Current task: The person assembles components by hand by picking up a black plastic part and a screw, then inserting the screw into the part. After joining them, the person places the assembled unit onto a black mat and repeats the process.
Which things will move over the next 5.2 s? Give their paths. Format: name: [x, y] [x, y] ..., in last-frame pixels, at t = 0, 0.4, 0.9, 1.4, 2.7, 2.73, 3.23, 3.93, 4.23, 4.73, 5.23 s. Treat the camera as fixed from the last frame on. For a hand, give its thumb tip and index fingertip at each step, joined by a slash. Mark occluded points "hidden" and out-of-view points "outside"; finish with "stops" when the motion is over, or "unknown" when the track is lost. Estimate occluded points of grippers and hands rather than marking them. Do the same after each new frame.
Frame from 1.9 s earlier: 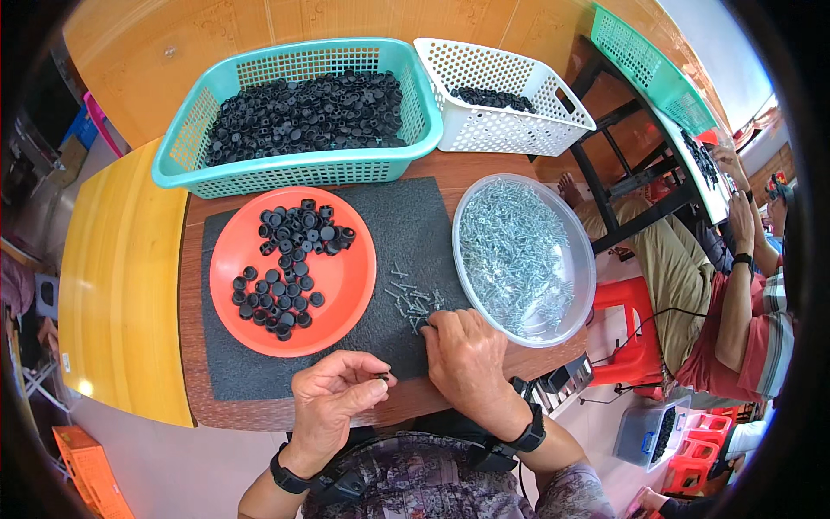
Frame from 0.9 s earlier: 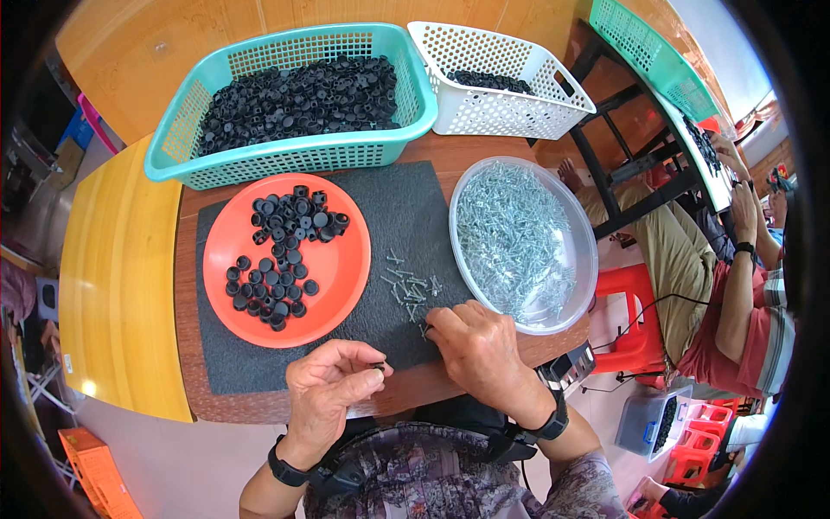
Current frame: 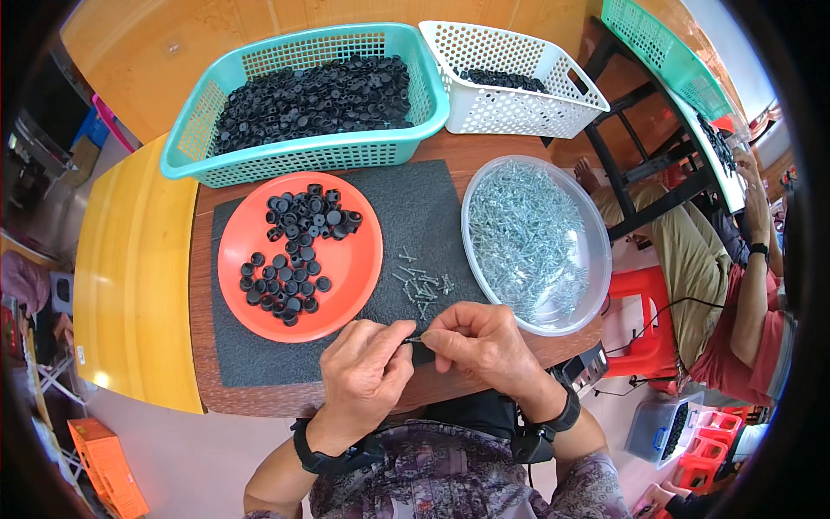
small black plastic disc: [407, 341] [406, 344] [405, 347] [404, 351] [406, 366] [409, 364] [403, 363] [343, 356] [335, 355] [338, 352] [368, 374]
silver screw: [415, 339] [419, 331] [429, 332] [420, 355] [410, 365] [413, 363] [406, 362] [351, 352] [344, 350] [347, 349] [378, 371]
round black plastic cap: [323, 284] [323, 284] [323, 284] [323, 284] [323, 284] [323, 284] [323, 284] [323, 284] [328, 287] [362, 354] [398, 373]
left hand: [400, 348]/[406, 328] [408, 335]/[408, 327] [410, 331]/[407, 329] [405, 360]/[394, 337] [413, 373]/[400, 353] [415, 373]/[401, 354] [402, 371]/[396, 350] [342, 363]/[334, 345] [335, 362]/[328, 346] [333, 362]/[325, 342] [363, 385]/[353, 357]
right hand: [432, 335]/[434, 342] [428, 338]/[435, 336] [441, 339]/[447, 335] [434, 359]/[442, 352] [418, 366]/[423, 363] [419, 365]/[422, 363] [413, 369]/[417, 361] [345, 296]/[342, 277] [340, 294]/[341, 283] [378, 366]/[368, 345] [402, 384]/[398, 356]

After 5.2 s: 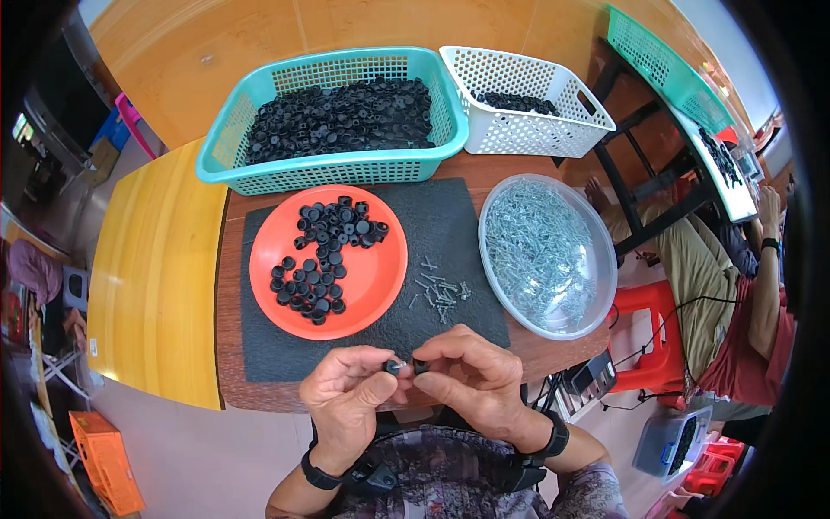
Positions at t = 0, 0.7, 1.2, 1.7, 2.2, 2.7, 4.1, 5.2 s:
small black plastic disc: [392, 367] [415, 376] [417, 377] [422, 377] [421, 380] [426, 381] [428, 386] [429, 391]
silver screw: [401, 365] [423, 375] hidden hidden hidden hidden hidden hidden
round black plastic cap: [420, 366] [436, 368] [427, 371] [425, 374] [425, 378] [430, 379] [432, 383] [434, 389]
left hand: [387, 377]/[378, 352] [422, 388]/[409, 363] [429, 386]/[409, 367] [433, 389]/[411, 370] [427, 391]/[405, 375] [435, 396]/[411, 381] [442, 401]/[416, 387] [440, 405]/[427, 374]
right hand: [422, 379]/[420, 352] [448, 372]/[432, 352] [442, 378]/[429, 354] [434, 382]/[426, 358] [432, 388]/[427, 365] [437, 387]/[434, 368] [436, 390]/[434, 375] [434, 399]/[438, 383]

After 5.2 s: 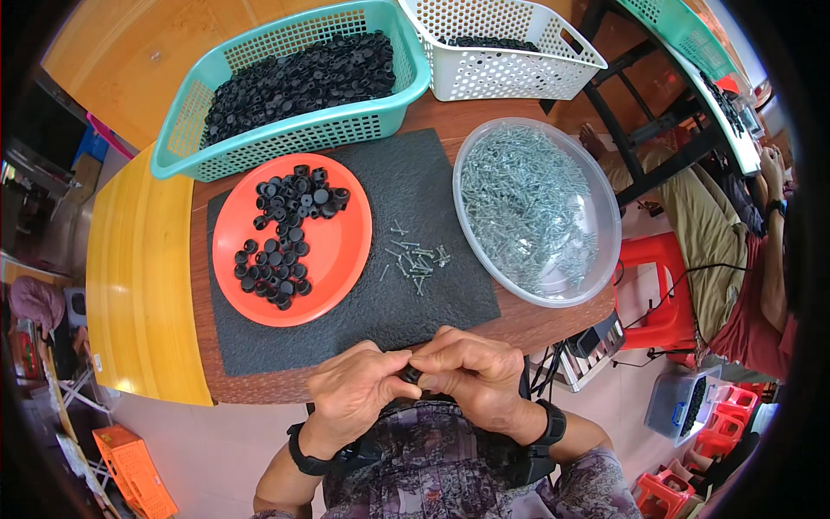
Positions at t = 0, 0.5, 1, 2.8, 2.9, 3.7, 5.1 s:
small black plastic disc: [409, 374] [409, 374] [490, 113] hidden hidden hidden hidden
round black plastic cap: [411, 374] [410, 374] [490, 113] hidden hidden hidden hidden
left hand: [423, 389]/[405, 355] [426, 387]/[405, 359] [303, 321]/[278, 293] [263, 222]/[270, 203] [265, 222]/[271, 203] [296, 236]/[286, 224] [363, 374]/[351, 346]
right hand: [415, 382]/[418, 365] [417, 375]/[417, 363] [504, 122]/[498, 110] [489, 263]/[483, 254] [488, 264]/[482, 256] [479, 306]/[474, 296] [408, 291]/[396, 278]

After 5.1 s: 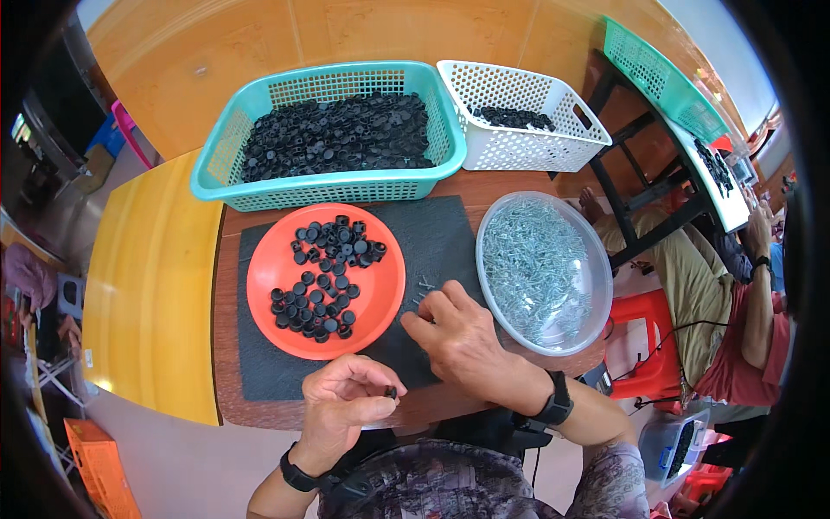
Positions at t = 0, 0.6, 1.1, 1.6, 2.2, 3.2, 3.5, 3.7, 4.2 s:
small black plastic disc: [390, 392] [395, 389] [410, 384] [408, 379] [406, 387] [405, 390] [388, 395] [384, 399] [391, 399]
silver screw: hidden hidden [416, 381] [414, 377] [410, 387] [413, 389] [400, 396] [391, 401] hidden
left hand: [390, 405]/[381, 380] [390, 400]/[389, 379] [412, 393]/[409, 372] [410, 392]/[400, 368] [408, 395]/[398, 377] [405, 401]/[385, 374] [384, 401]/[371, 375] [374, 399]/[371, 373] [384, 400]/[397, 387]
right hand: [430, 337]/[422, 324] [425, 342]/[427, 334] [425, 387]/[429, 377] [424, 385]/[424, 376] [424, 391]/[426, 384] [415, 401]/[422, 382] [403, 402]/[392, 379] [395, 406]/[385, 383] [395, 407]/[387, 387]

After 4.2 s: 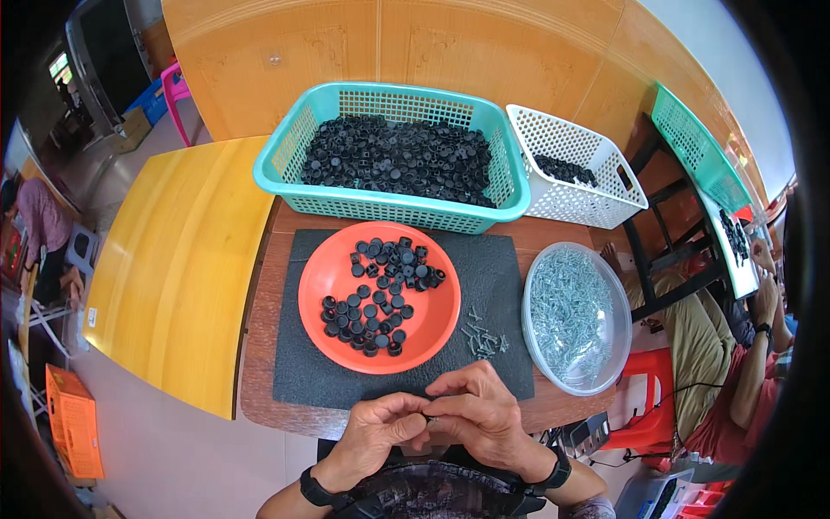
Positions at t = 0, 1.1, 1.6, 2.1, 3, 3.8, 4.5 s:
small black plastic disc: [427, 418] [395, 390] [418, 388] [439, 398] [457, 415] [454, 416] [460, 424]
silver screw: hidden [404, 390] [426, 386] [446, 397] [461, 413] hidden hidden
round black plastic cap: [394, 348] [415, 399] [446, 386] [465, 389] [471, 410] [461, 415] [466, 423]
left hand: [422, 418]/[432, 407] [391, 398]/[398, 384] [416, 396]/[420, 382] [435, 405]/[437, 392] [454, 421]/[444, 403] [452, 425]/[444, 411] [466, 436]/[454, 425]
right hand: [431, 426]/[430, 406] [427, 399]/[428, 394] [452, 396]/[462, 383] [458, 401]/[470, 377] [482, 414]/[469, 395] [465, 422]/[464, 399] [463, 431]/[466, 414]

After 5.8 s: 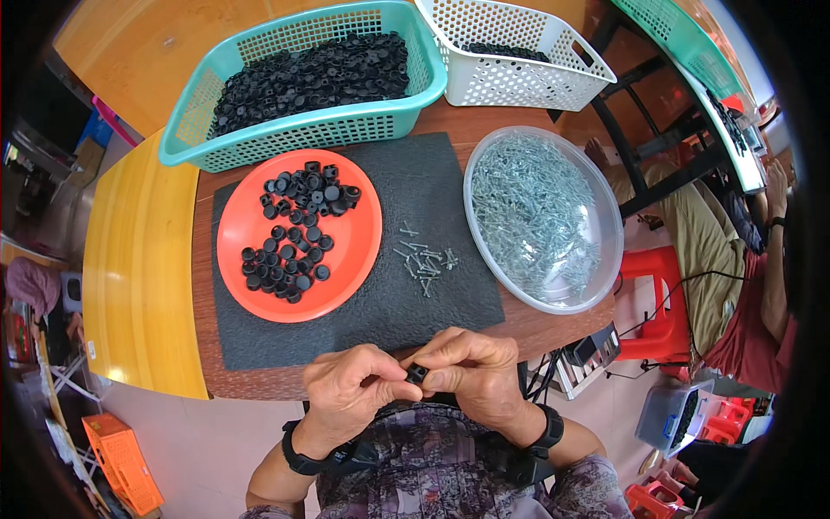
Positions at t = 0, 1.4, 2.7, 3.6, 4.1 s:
left hand: [424, 396]/[393, 375] [426, 384]/[400, 357] [282, 274]/[274, 262] [304, 216]/[291, 207] [265, 213]/[277, 206]
right hand: [426, 377]/[423, 360] [425, 375]/[423, 361] [544, 45]/[547, 30] [492, 220]/[487, 210] [456, 285]/[450, 276]

